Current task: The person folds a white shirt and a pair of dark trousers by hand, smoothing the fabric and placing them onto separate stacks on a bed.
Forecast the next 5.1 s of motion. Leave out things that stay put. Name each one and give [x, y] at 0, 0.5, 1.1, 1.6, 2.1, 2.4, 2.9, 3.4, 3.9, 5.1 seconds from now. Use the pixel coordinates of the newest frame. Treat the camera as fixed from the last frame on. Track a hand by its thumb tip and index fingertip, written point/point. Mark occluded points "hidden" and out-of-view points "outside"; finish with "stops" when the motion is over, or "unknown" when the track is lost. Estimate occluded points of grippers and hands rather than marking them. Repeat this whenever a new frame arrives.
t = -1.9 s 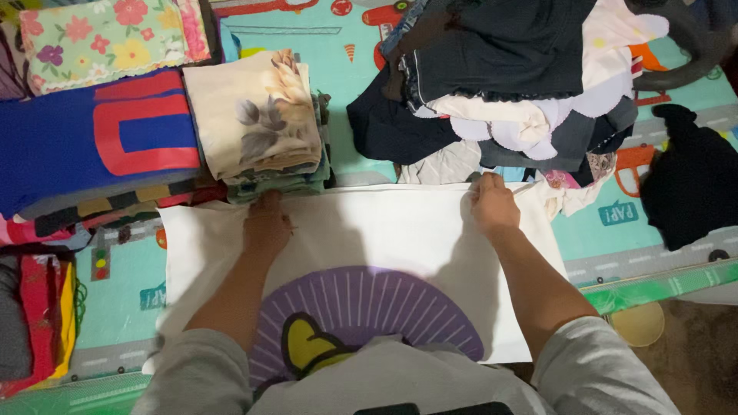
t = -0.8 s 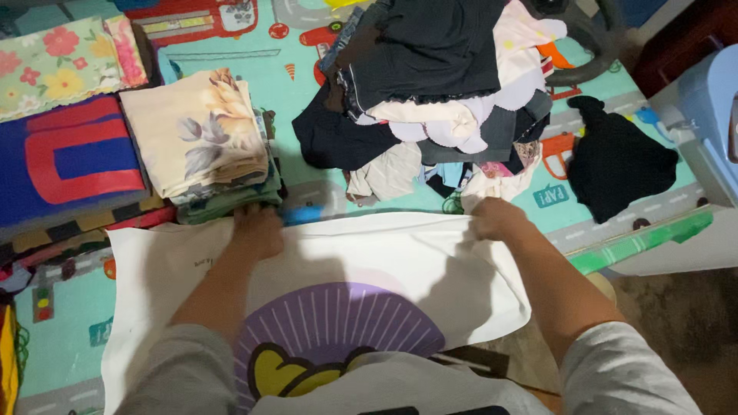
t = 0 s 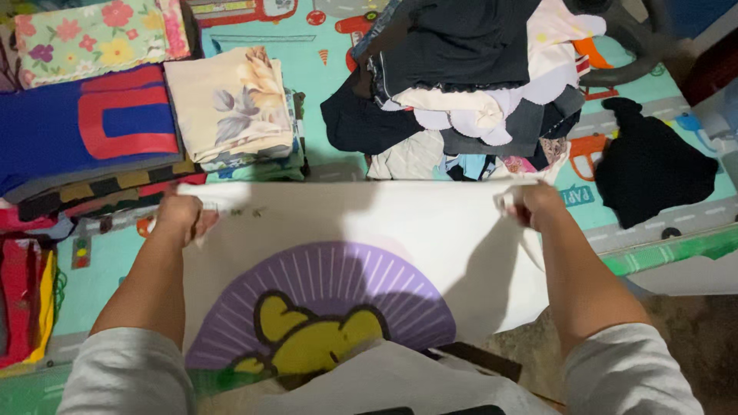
white cloth with purple and yellow cartoon print: [357, 265] [336, 248] [328, 257] [321, 269] [321, 269] [317, 277] [304, 285] [306, 285] [336, 273] [270, 278]
left hand: [198, 207]/[192, 193] [166, 231]/[164, 206] [172, 244]/[164, 220] [152, 247]/[139, 229] [154, 289]/[145, 273] [133, 303]/[129, 292] [112, 316]/[116, 306] [147, 323]/[86, 325] [181, 317]/[127, 298] [260, 218]/[285, 223]
right hand: [511, 190]/[512, 186] [509, 186]/[508, 184] [487, 169]/[489, 157] [514, 203]/[531, 186] [510, 261]/[539, 252] [533, 270]/[553, 252] [521, 304]/[515, 299] [472, 302]/[472, 302] [517, 251]/[533, 239] [356, 305]/[350, 271]

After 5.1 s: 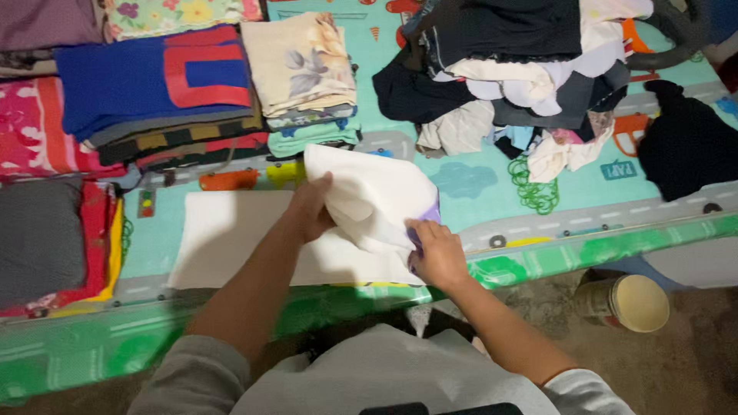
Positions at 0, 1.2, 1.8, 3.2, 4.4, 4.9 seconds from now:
white cloth with purple and yellow cartoon print: [334, 228] [298, 241] [299, 247] [353, 236] stops
left hand: [329, 174]/[347, 183] [219, 229]/[209, 224] [221, 243]/[198, 228] [271, 235]/[261, 232] [320, 292]/[313, 222] [322, 287]/[310, 219]
right hand: [413, 257]/[409, 225] [367, 280]/[379, 250] [385, 261]/[390, 253] [447, 223]/[459, 225] [408, 239]/[415, 210] [432, 236]/[445, 231]

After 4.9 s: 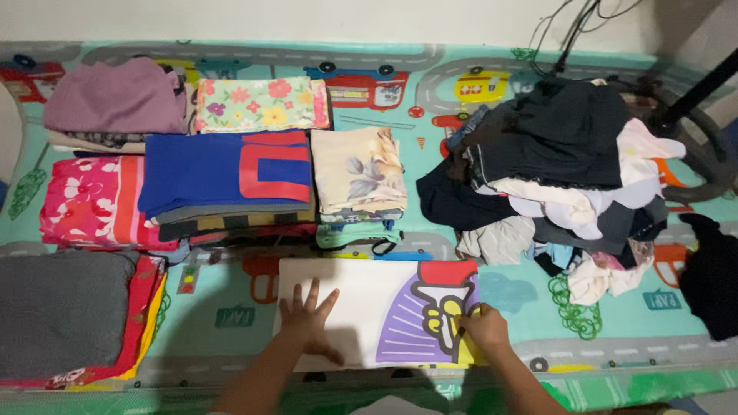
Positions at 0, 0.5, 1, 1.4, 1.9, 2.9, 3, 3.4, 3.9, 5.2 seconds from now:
white cloth with purple and yellow cartoon print: [381, 314] [358, 311] [336, 306] [321, 303] [317, 305] [326, 310] [329, 311] [347, 312] [367, 311] [394, 303]
left hand: [342, 367]/[336, 290] [386, 295]/[382, 280] [338, 280]/[361, 290] [283, 283]/[293, 289] [274, 291]/[277, 291] [289, 301]/[272, 258] [290, 302]/[275, 255] [304, 310]/[301, 268] [319, 300]/[301, 286] [355, 293]/[356, 261]
right hand: [458, 317]/[471, 313] [409, 297]/[411, 287] [359, 320]/[356, 299] [365, 322]/[368, 309] [346, 340]/[345, 336] [363, 339]/[361, 336] [368, 339]/[365, 336] [386, 334]/[385, 331] [424, 310]/[420, 302] [420, 314]/[409, 295]

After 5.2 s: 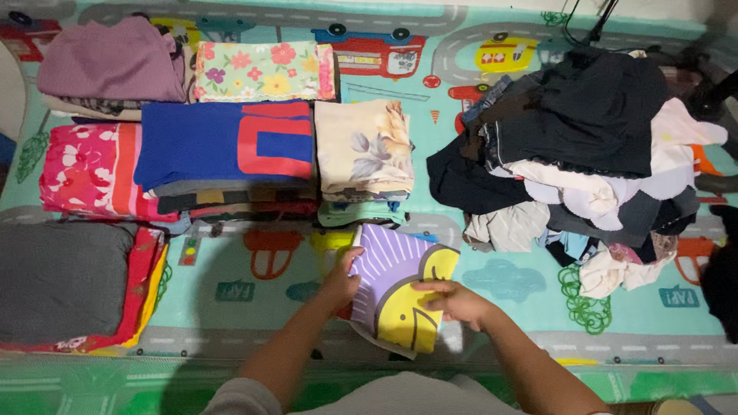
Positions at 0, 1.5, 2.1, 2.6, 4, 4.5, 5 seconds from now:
white cloth with purple and yellow cartoon print: [399, 290] [456, 252] [460, 239] [457, 211] [431, 274] [436, 278] [441, 271]
left hand: [360, 277]/[363, 245] [412, 256]/[420, 227] [413, 241]/[421, 208] [401, 233]/[413, 196] [380, 274]/[377, 266] [397, 261]/[381, 241] [393, 231]/[407, 229]
right hand: [425, 304]/[415, 284] [494, 241]/[490, 234] [504, 232]/[500, 228] [498, 230]/[496, 208] [480, 284]/[493, 285] [467, 275]/[490, 272] [489, 250]/[476, 244]

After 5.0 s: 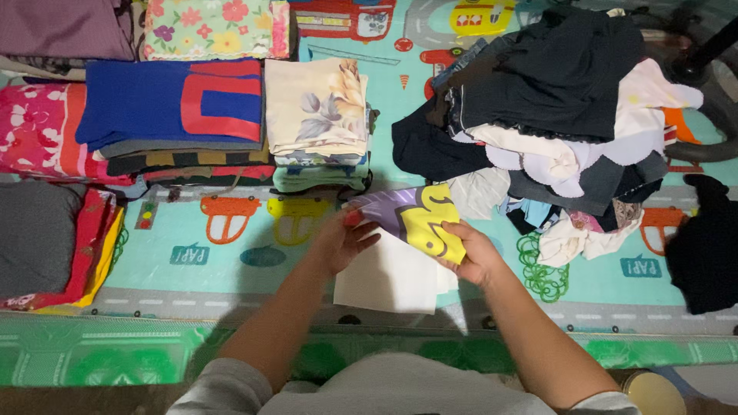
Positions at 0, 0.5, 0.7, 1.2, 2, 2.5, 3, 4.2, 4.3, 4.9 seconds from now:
white cloth with purple and yellow cartoon print: [398, 246] [400, 242] [404, 234] [397, 240] [318, 270] [317, 270] [325, 274] [308, 268] [302, 269] [301, 271]
left hand: [349, 205]/[365, 204] [348, 247]/[334, 240] [366, 252]/[357, 249] [346, 256]/[343, 257] [233, 258]/[223, 256] [236, 259]/[246, 265] [274, 256]/[296, 266] [222, 270]/[215, 267] [216, 261]/[218, 265] [228, 250]/[214, 229]
right hand: [445, 224]/[436, 219] [459, 194]/[448, 189] [463, 190]/[451, 184] [459, 205]/[463, 196] [401, 295]/[402, 286] [404, 301]/[420, 279] [306, 320]/[319, 278] [287, 290]/[293, 262] [259, 310]/[262, 276] [390, 302]/[396, 280]

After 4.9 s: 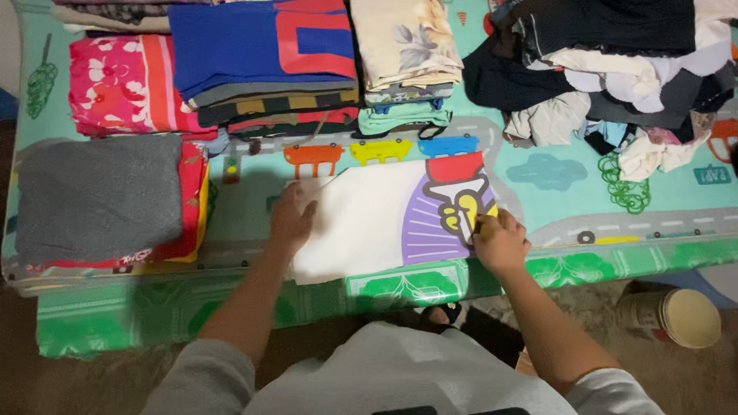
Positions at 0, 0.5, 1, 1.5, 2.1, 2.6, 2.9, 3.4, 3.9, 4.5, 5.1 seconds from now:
white cloth with purple and yellow cartoon print: [387, 217] [393, 220] [367, 218] [351, 221] [354, 226] [403, 224] [427, 229] [426, 240] [420, 234] [413, 227] [418, 227]
left hand: [314, 202]/[295, 183] [301, 209]/[290, 197] [396, 193]/[392, 186] [300, 250]/[338, 214] [343, 206]/[367, 215] [343, 190]/[345, 184] [371, 190]/[365, 173] [407, 204]/[402, 197] [336, 199]/[328, 182] [332, 179]/[313, 164] [363, 227]/[341, 195]
right hand: [476, 238]/[479, 218] [482, 233]/[492, 229] [406, 228]/[405, 213] [398, 224]/[399, 225] [381, 215]/[380, 212] [488, 210]/[494, 209] [504, 215]/[538, 181] [487, 202]/[485, 184] [498, 197]/[498, 179] [478, 206]/[491, 169] [491, 222]/[505, 195]

